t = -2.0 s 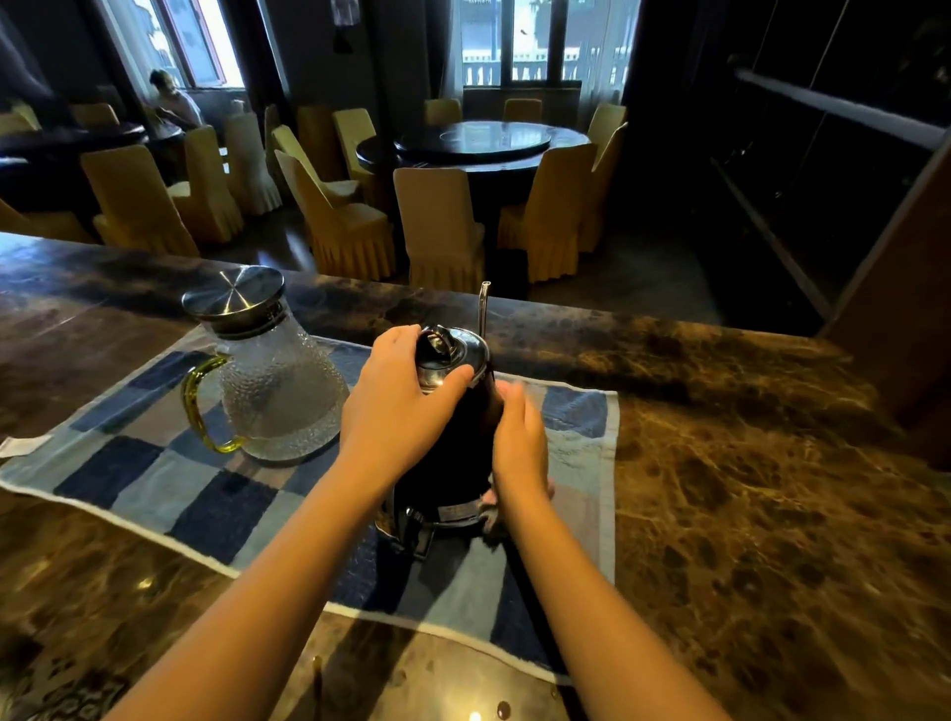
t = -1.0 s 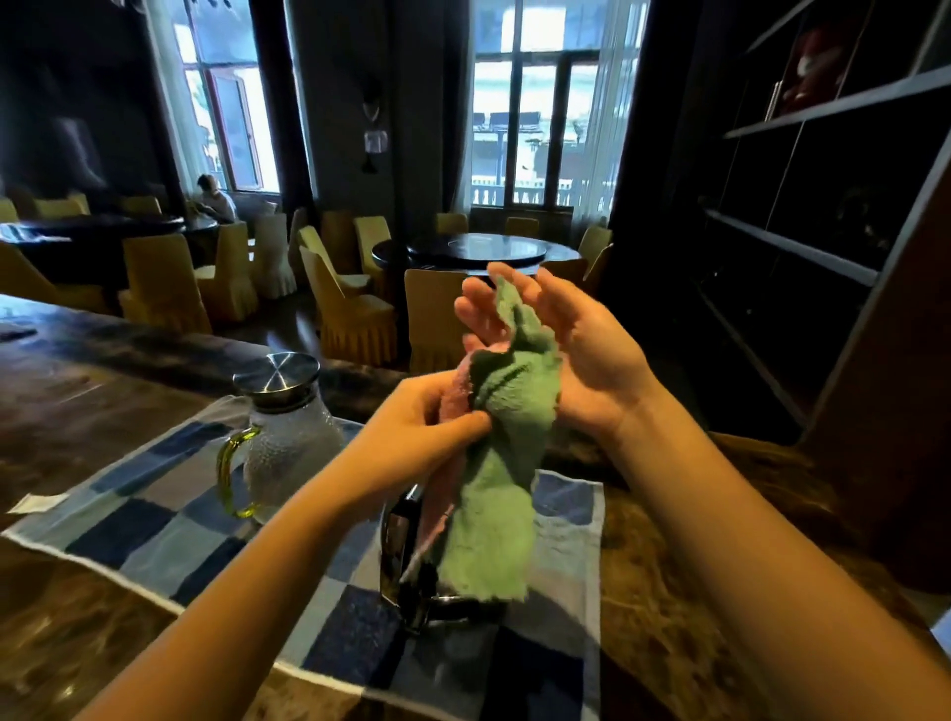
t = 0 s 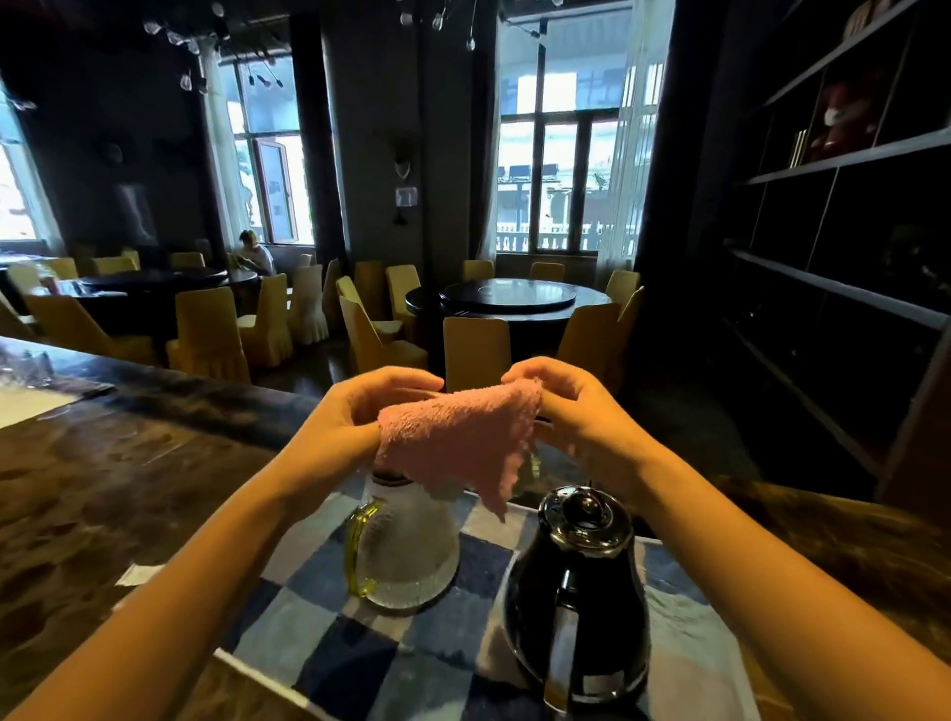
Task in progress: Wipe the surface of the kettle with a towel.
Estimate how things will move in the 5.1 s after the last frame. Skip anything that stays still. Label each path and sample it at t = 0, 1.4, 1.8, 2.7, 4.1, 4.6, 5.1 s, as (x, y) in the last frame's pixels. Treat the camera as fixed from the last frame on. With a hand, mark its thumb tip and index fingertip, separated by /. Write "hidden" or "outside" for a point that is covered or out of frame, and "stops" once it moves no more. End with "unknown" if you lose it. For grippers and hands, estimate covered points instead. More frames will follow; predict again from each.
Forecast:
black gooseneck kettle: (580, 595) (580, 595) (560, 595) (552, 585) (562, 594) (557, 588) (552, 590)
pink and green cloth: (461, 436) (422, 556) (500, 534) (540, 543) (533, 567) (531, 545) (537, 519)
left hand: (433, 421)/(445, 388) (389, 517)/(429, 508) (517, 522)/(541, 519) (548, 533)/(557, 542) (534, 550)/(533, 504) (527, 529)/(549, 522) (547, 520)/(572, 525)
right hand: (506, 390)/(497, 386) (526, 465)/(527, 452) (548, 488)/(549, 492) (563, 481)/(548, 481) stops

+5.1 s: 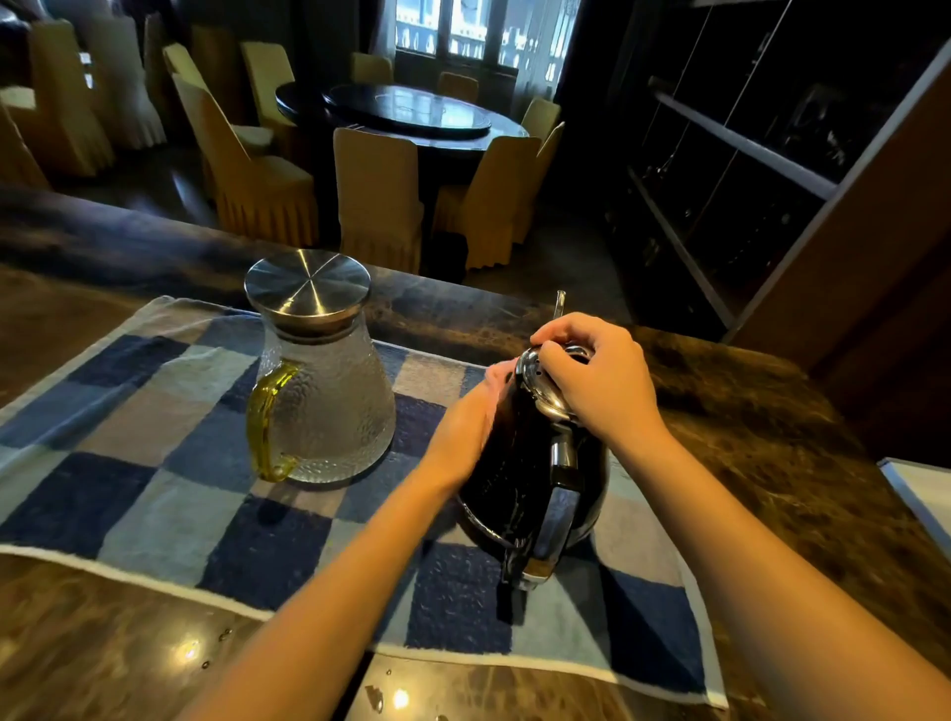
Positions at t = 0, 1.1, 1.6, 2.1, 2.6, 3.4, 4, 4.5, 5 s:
pink and green cloth: (496, 381) (478, 406) (491, 391) (515, 354) (481, 425) (569, 554) (544, 555) (498, 434) (489, 467)
left hand: (510, 381)/(534, 385) (488, 384)/(489, 370) (521, 391)/(524, 391) (534, 334)/(556, 330) (475, 393)/(490, 448) (544, 490)/(583, 539) (537, 531)/(543, 503) (515, 422)/(528, 423) (500, 436)/(475, 408)

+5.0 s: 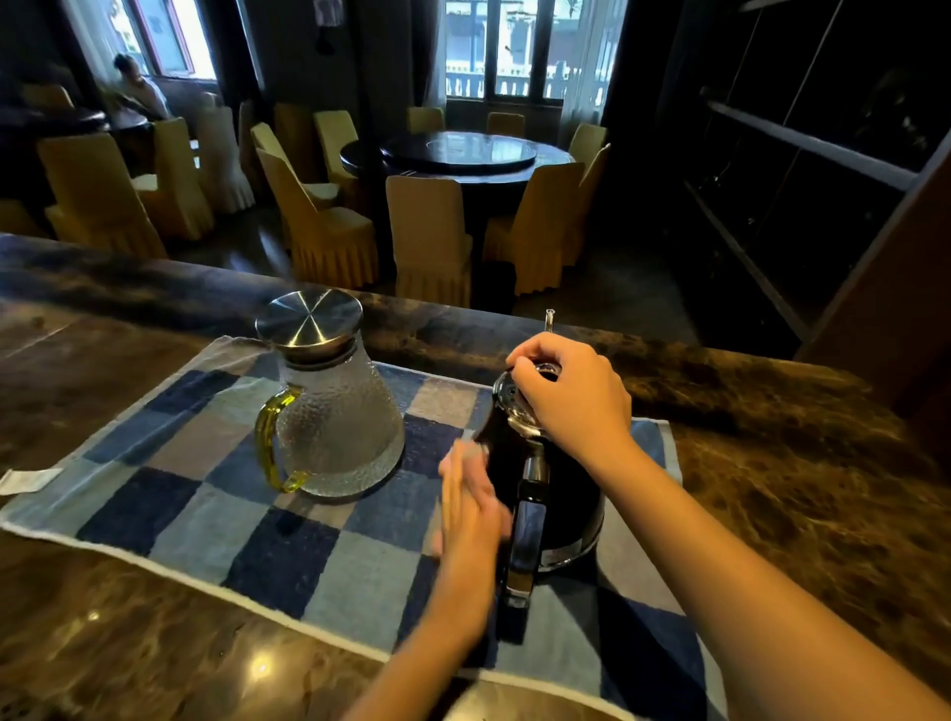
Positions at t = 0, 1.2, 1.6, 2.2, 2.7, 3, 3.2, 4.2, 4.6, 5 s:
pink and green cloth: (475, 483) (493, 415) (480, 425) (477, 430) (542, 398) (542, 425) (537, 430) (540, 403) (570, 421) (507, 380)
left hand: (481, 452)/(467, 427) (474, 391)/(507, 382) (502, 414)/(517, 437) (484, 422)/(497, 443) (531, 380)/(556, 364) (534, 414)/(544, 364) (535, 428)/(550, 380) (585, 442)/(518, 316) (577, 483)/(513, 383) (574, 480)/(517, 383)
right hand: (522, 357)/(509, 360) (521, 359)/(506, 364) (523, 362)/(507, 363) (552, 318)/(518, 353) (566, 311)/(573, 289) (625, 299)/(587, 296) (644, 310)/(598, 303) (576, 416)/(576, 409) (591, 368)/(577, 388) (511, 349)/(493, 382)

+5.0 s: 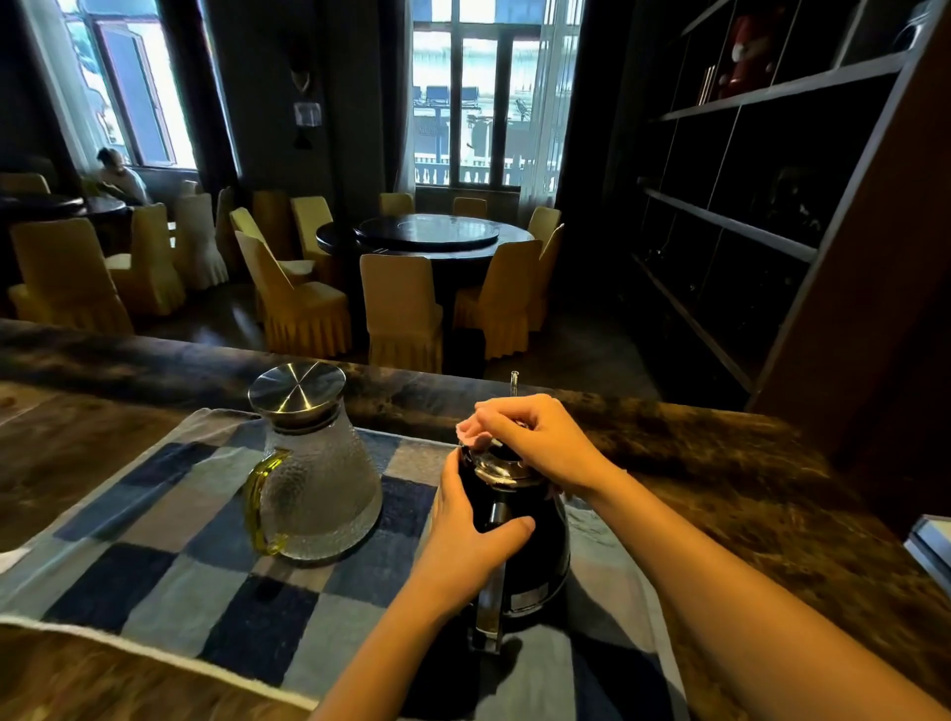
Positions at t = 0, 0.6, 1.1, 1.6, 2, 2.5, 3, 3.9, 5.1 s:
black gooseneck kettle: (514, 538) (508, 517) (518, 495) (511, 528) (526, 532) (529, 529) (524, 531) (532, 533) (521, 532)
pink and green cloth: (474, 434) (533, 553) (464, 523) (442, 604) (484, 566) (515, 588) (517, 642) (514, 526) (521, 649)
left hand: (535, 519)/(483, 436) (537, 517)/(491, 435) (501, 518)/(487, 503) (409, 528)/(434, 521) (452, 477)/(445, 489) (522, 509)/(514, 513) (484, 543)/(527, 572) (539, 506)/(507, 520) (482, 540)/(514, 588)
right hand: (477, 406)/(462, 436) (554, 494)/(553, 461) (501, 508)/(478, 469) (454, 436)/(455, 437) (469, 420)/(459, 426) (471, 415)/(458, 423) (478, 413)/(462, 423) stops

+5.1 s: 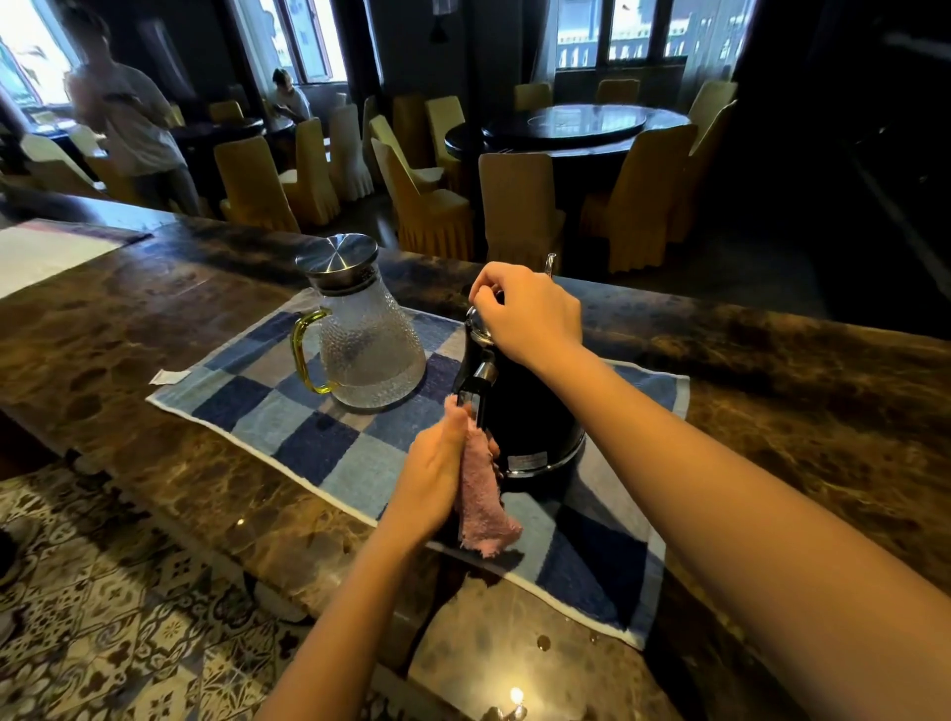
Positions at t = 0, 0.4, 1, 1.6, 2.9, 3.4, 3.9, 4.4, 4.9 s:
black gooseneck kettle: (520, 406) (519, 407) (521, 404) (509, 402) (552, 398) (570, 401) (566, 396) (565, 403) (555, 402)
pink and green cloth: (481, 494) (479, 525) (477, 546) (401, 414) (439, 357) (526, 384) (544, 390) (515, 356) (498, 453)
left hand: (455, 394)/(493, 447) (437, 428)/(446, 449) (459, 460)/(489, 458) (409, 351)/(441, 374) (433, 303)/(438, 297) (513, 351)/(523, 331) (569, 411)/(569, 383) (524, 360)/(537, 353) (499, 419)/(501, 431)
right hand: (484, 280)/(472, 295) (483, 279)/(473, 292) (483, 281)/(473, 292) (489, 280)/(482, 284) (657, 344)/(633, 407) (559, 280)/(550, 291) (548, 285)/(545, 301) stops

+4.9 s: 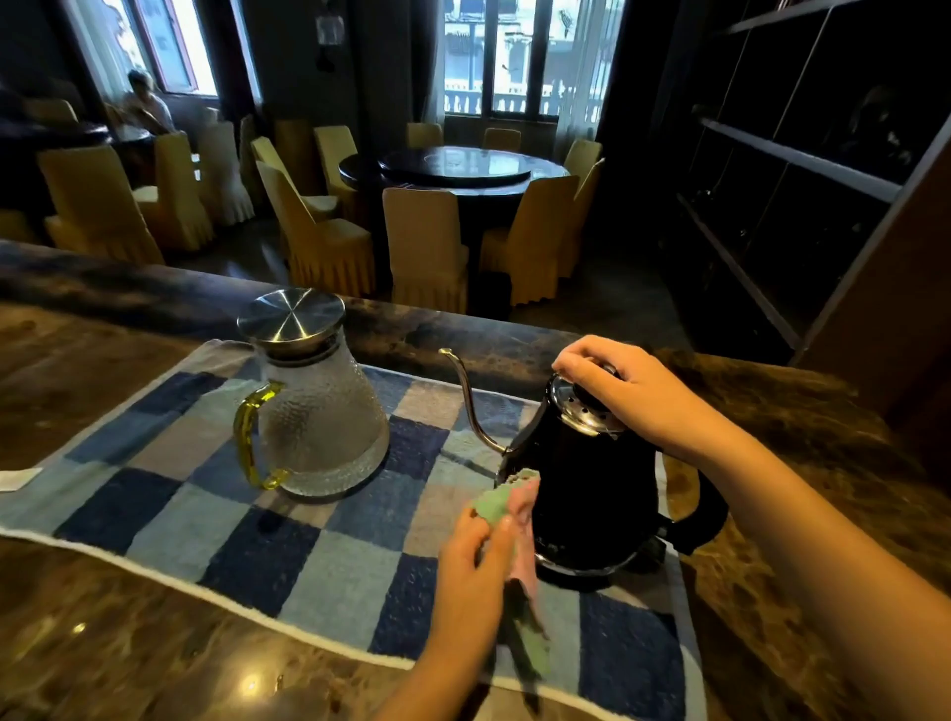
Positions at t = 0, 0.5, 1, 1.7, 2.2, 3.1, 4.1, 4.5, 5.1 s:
pink and green cloth: (517, 543) (484, 441) (467, 395) (461, 363) (487, 386) (539, 457) (540, 465) (541, 468) (536, 436)
left hand: (515, 504)/(513, 515) (464, 418)/(496, 417) (433, 324)/(476, 371) (493, 388)/(485, 367) (445, 373)/(472, 367) (555, 462)/(532, 393) unknown

